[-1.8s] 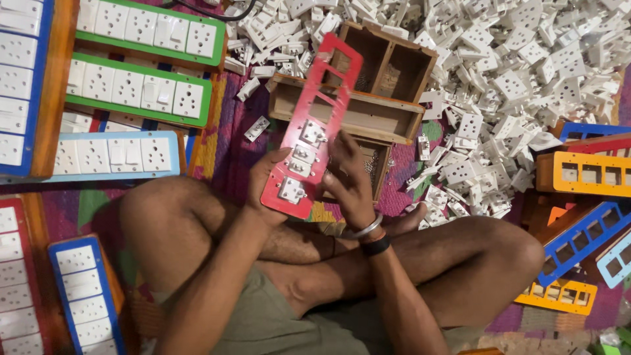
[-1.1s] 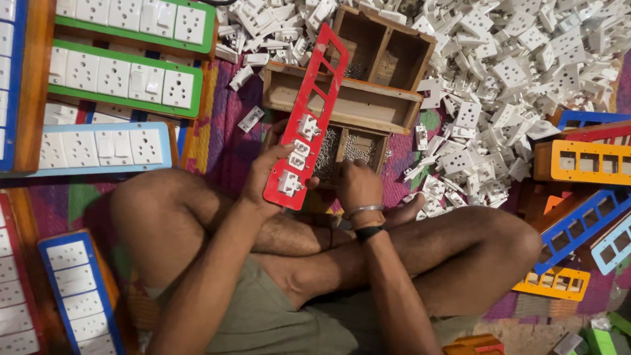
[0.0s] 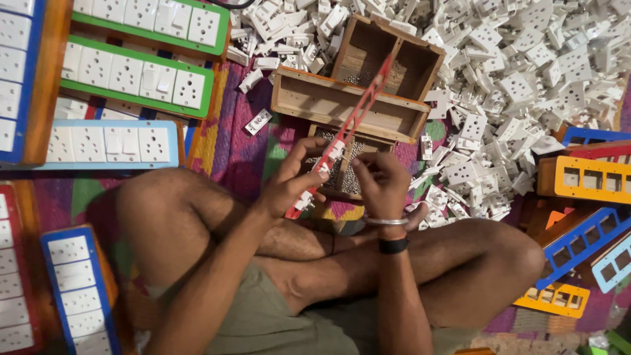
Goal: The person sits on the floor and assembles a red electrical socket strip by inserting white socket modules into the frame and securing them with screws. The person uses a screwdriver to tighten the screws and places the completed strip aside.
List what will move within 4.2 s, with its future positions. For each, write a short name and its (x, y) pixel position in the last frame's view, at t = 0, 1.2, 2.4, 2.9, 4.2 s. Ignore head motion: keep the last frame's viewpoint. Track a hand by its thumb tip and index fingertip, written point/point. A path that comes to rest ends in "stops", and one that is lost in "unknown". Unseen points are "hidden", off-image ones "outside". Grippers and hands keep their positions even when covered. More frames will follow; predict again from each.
red socket strip faceplate: (340, 138) (352, 145) (354, 150) (356, 149) (305, 115)
left hand: (324, 175)/(325, 142) (331, 181)/(337, 151) (335, 186)/(342, 158) (335, 189)/(343, 158) (300, 153)/(274, 105)
right hand: (357, 160)/(361, 159) (350, 160)/(352, 156) (357, 152)/(359, 153) (355, 158)/(364, 155) (462, 111)/(464, 113)

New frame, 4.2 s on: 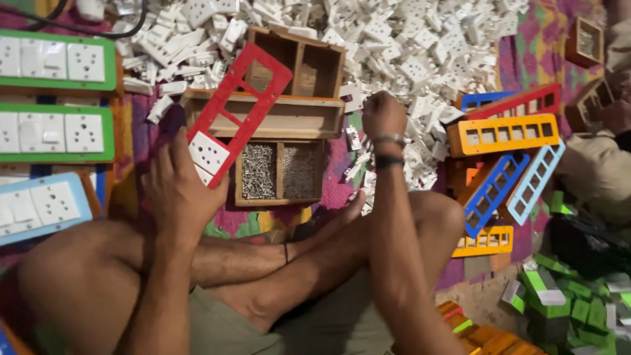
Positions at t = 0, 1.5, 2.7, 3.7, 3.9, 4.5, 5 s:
red socket strip faceplate: (219, 133) (217, 145) (229, 162) (237, 160) (233, 157) (214, 150) (232, 170)
white five-pin socket module: hidden (230, 140) (244, 155) (252, 152) (245, 151) (224, 141) (249, 159)
left hand: (224, 172)/(182, 129) (221, 175)/(184, 132) (222, 187)/(202, 141) (236, 190)/(207, 144) (230, 186)/(201, 142) (214, 179)/(178, 137) (223, 194)/(210, 145)
right hand: (370, 103)/(372, 104) (257, 189)/(258, 176) (261, 170)/(260, 166) (264, 159)/(272, 160) (256, 158)/(263, 157) (252, 176)/(250, 173) (271, 163)/(271, 157)

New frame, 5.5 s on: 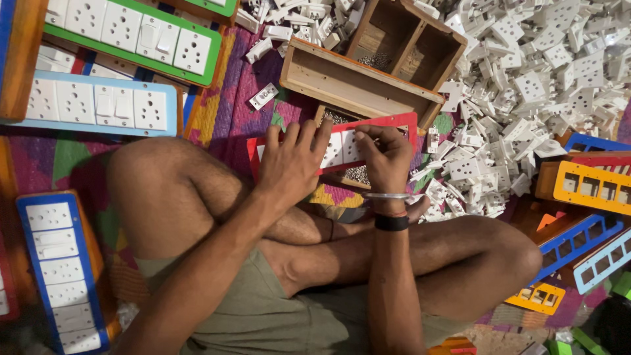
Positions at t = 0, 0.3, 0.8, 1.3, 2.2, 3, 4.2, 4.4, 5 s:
red socket strip faceplate: (333, 148) (335, 149) (349, 140) (354, 134) (333, 135) (341, 142) stops
white five-pin socket module: (352, 146) (354, 146) (358, 139) (361, 128) (346, 121) (356, 130) stops
left hand: (312, 165)/(326, 119) (314, 158)/(330, 118) (328, 173)/(341, 118) (334, 174)/(360, 133) (314, 147)/(339, 124) (323, 154)/(340, 125) (311, 152)/(342, 140) (311, 152)/(341, 133) (314, 150)/(351, 150)
right hand: (359, 134)/(360, 130) (361, 135)/(365, 134) (407, 129)/(403, 132) (421, 130)/(404, 135) (368, 155)/(368, 155) (371, 140)/(368, 144) (364, 138)/(369, 138) (362, 139)/(370, 143) (361, 146)/(376, 132)

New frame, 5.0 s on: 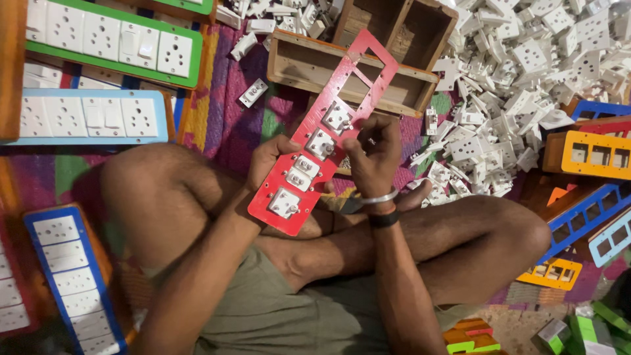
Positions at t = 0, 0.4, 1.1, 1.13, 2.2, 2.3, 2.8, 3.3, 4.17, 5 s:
red socket strip faceplate: (322, 133) (315, 130) (312, 124) (313, 124) (327, 142) (332, 146) (337, 150) (334, 151) (338, 154) (342, 153)
white five-pin socket module: (337, 117) (327, 110) (324, 105) (325, 106) (341, 127) (345, 131) (347, 144) (344, 144) (353, 142) (354, 147)
left hand: (298, 143)/(336, 140) (290, 139)/(329, 133) (294, 134)/(322, 125) (295, 135)/(320, 122) (312, 161)/(326, 115) (319, 165)/(332, 122) (323, 172)/(339, 129) (322, 171)/(338, 128) (328, 174)/(342, 131) (328, 177)/(344, 136)
right hand: (347, 135)/(362, 120) (342, 156)/(349, 116) (351, 158)/(359, 157) (351, 157)/(358, 157) (367, 139)/(368, 140) (367, 139)/(369, 137) (358, 141)/(360, 137) (353, 138)/(356, 137) (363, 131)/(365, 132) (364, 137)/(377, 138)

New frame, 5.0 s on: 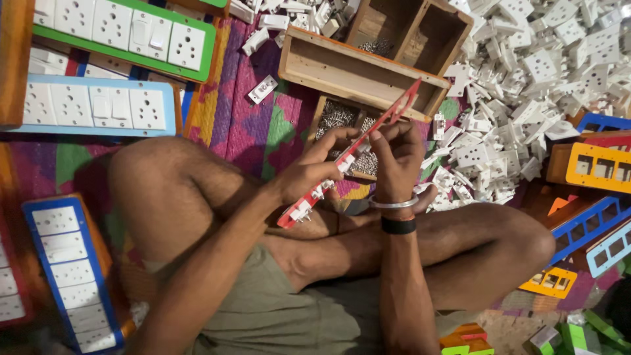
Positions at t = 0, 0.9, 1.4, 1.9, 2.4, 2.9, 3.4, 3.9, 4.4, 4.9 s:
red socket strip faceplate: (350, 153) (359, 133) (304, 106) (304, 112) (315, 118) (314, 122) (313, 121) (314, 123) (315, 128) (315, 130)
white five-pin socket module: (363, 147) (374, 129) (323, 98) (322, 105) (335, 111) (336, 114) (330, 113) (335, 116) (336, 122) (337, 124)
white rocker switch module: hidden hidden hidden hidden (374, 107) (356, 107) (353, 104) (357, 109) (356, 114) (357, 118)
white rocker switch module: hidden hidden hidden hidden hidden hidden hidden (450, 91) (372, 111) (372, 112)
left hand: (335, 177)/(353, 136) (348, 166)/(351, 99) (317, 127)/(293, 74) (312, 137)/(293, 81) (313, 136)/(305, 80) (313, 146)/(306, 88) (314, 144)/(304, 89) (313, 145)/(308, 89) (314, 146)/(313, 88) (312, 145)/(312, 92)
right hand: (373, 138)/(386, 139) (416, 125)/(403, 130) (511, 71)/(511, 71) (483, 83)/(502, 71) (379, 118)/(376, 107) (375, 112)/(385, 118) (465, 99)/(475, 94) (431, 100)/(464, 104) (367, 114)/(384, 116) (371, 118)/(379, 118)

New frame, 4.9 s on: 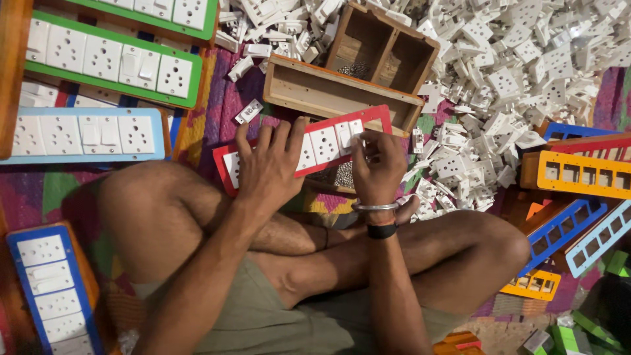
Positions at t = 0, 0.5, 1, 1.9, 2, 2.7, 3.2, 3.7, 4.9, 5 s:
red socket strip faceplate: (305, 151) (286, 131) (288, 141) (280, 133) (282, 132) (288, 140) (295, 140) (294, 137) (282, 128) (284, 126)
white five-pin socket module: (324, 145) (304, 123) (302, 134) (300, 125) (301, 125) (307, 131) (305, 137) (305, 135) (298, 120) (298, 119)
white rocker switch module: (343, 138) (323, 113) (320, 124) (318, 115) (319, 116) (325, 123) (322, 128) (324, 127) (316, 109) (315, 108)
white rocker switch module: (357, 132) (337, 107) (333, 119) (331, 109) (334, 110) (339, 119) (335, 120) (336, 120) (328, 102) (328, 101)
left hand: (302, 165)/(300, 116) (295, 158)/(271, 106) (288, 161)/(267, 112) (288, 152)/(268, 102) (286, 152)/(271, 103) (288, 155)/(277, 106) (289, 168)/(270, 119) (282, 165)/(270, 115) (291, 152)/(266, 102) (292, 150)/(266, 102)
right hand: (356, 137)/(363, 137) (334, 173)/(341, 168) (318, 167)/(319, 152) (344, 147)/(345, 150) (348, 143)/(348, 144) (350, 134)/(349, 132) (343, 128)/(342, 133) (348, 131)/(346, 136) (320, 158)/(321, 156) (314, 161)/(317, 159)

